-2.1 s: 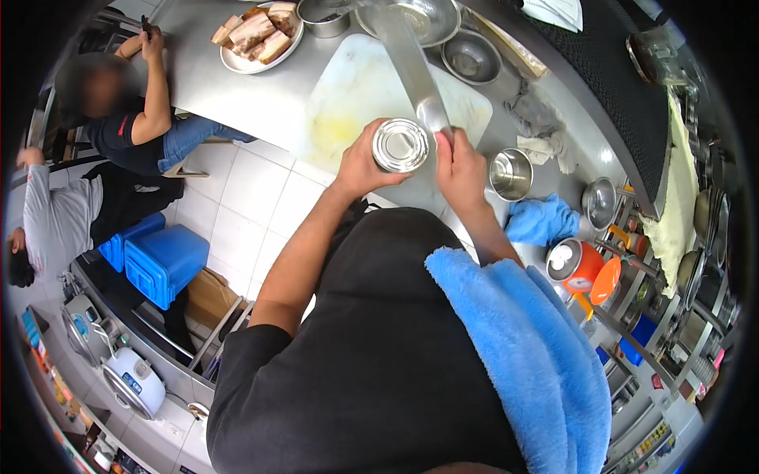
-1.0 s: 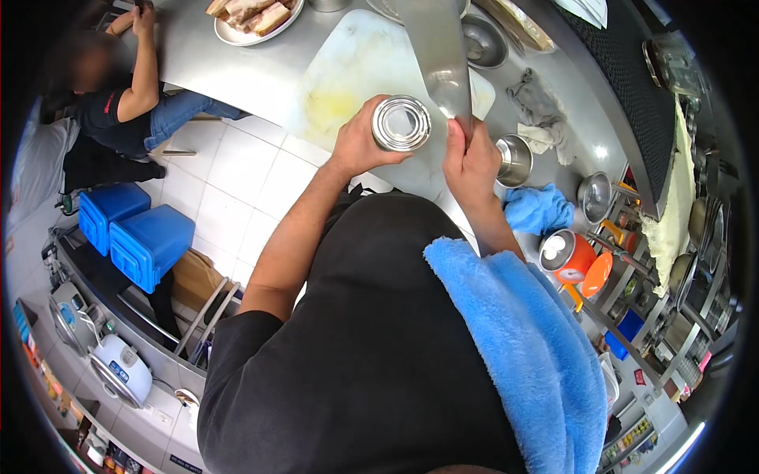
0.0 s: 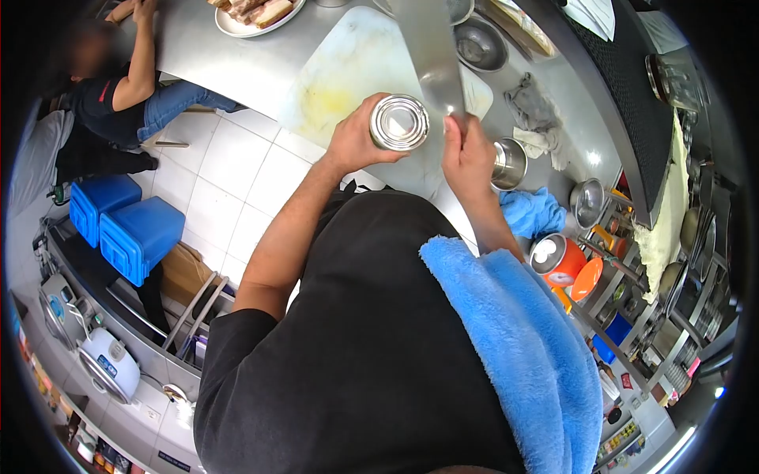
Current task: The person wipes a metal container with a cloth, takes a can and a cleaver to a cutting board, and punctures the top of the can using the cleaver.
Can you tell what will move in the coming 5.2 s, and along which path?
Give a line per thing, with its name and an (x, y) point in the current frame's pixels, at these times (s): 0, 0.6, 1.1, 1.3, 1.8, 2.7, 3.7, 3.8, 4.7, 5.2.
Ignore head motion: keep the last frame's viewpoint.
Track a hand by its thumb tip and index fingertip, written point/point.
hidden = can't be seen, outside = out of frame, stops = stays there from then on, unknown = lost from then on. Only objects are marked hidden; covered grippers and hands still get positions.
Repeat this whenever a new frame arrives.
steel cleaver: (433, 59) (410, 67) (459, 79) (455, 69) (433, 60) (438, 61) (458, 86) (469, 78) (479, 105) (474, 121)
left hand: (404, 154)/(388, 97) (404, 153)/(387, 95) (398, 157)/(388, 98) (389, 156)/(390, 89) (408, 151)/(380, 97) (407, 146)/(381, 97) (401, 159)/(371, 96) (394, 164)/(366, 89) (421, 150)/(398, 81) (391, 150)/(413, 84)
right hand: (443, 120)/(450, 123) (437, 123)/(444, 125) (454, 119)/(450, 125) (455, 119)/(451, 127) (443, 120)/(448, 127) (439, 124)/(445, 128) (459, 121)/(457, 129) (468, 122)/(463, 128) (482, 158)/(480, 174) (478, 174)/(481, 187)

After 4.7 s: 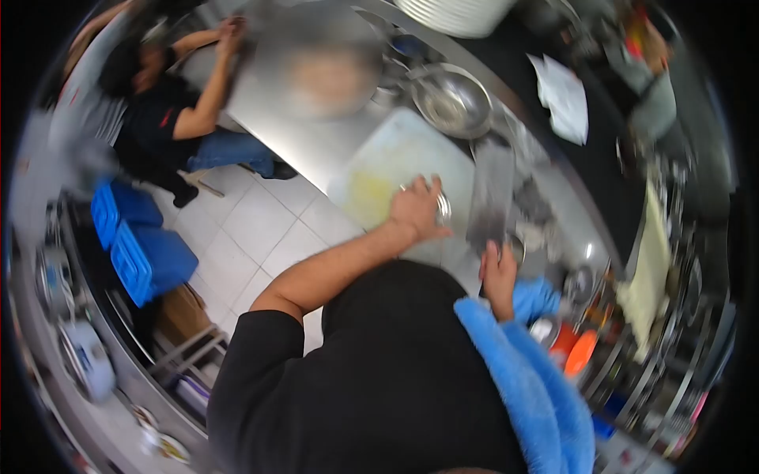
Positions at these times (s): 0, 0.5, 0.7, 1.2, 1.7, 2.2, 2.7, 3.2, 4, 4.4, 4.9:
steel cleaver: (491, 201) (486, 215) (485, 204) (467, 177) (471, 177) (464, 178) (458, 179) (456, 176) (477, 184) (490, 196) (487, 205)
left hand: (444, 235)/(433, 178) (421, 234)/(444, 182) (443, 243)/(426, 178) (426, 240)/(433, 187) (440, 242)/(426, 196) (442, 241)/(426, 198) (442, 242)/(423, 199) (444, 241)/(423, 199) (442, 243)/(425, 200) stops
right hand: (490, 243)/(488, 257) (486, 257)/(488, 268) (486, 253)/(488, 259) (468, 231)/(471, 234) (470, 232)/(473, 231) (467, 229)/(472, 227) (463, 230)/(468, 227) (462, 229)/(466, 226) (468, 229)/(469, 231) (480, 225)/(477, 236) (479, 229)/(476, 238)

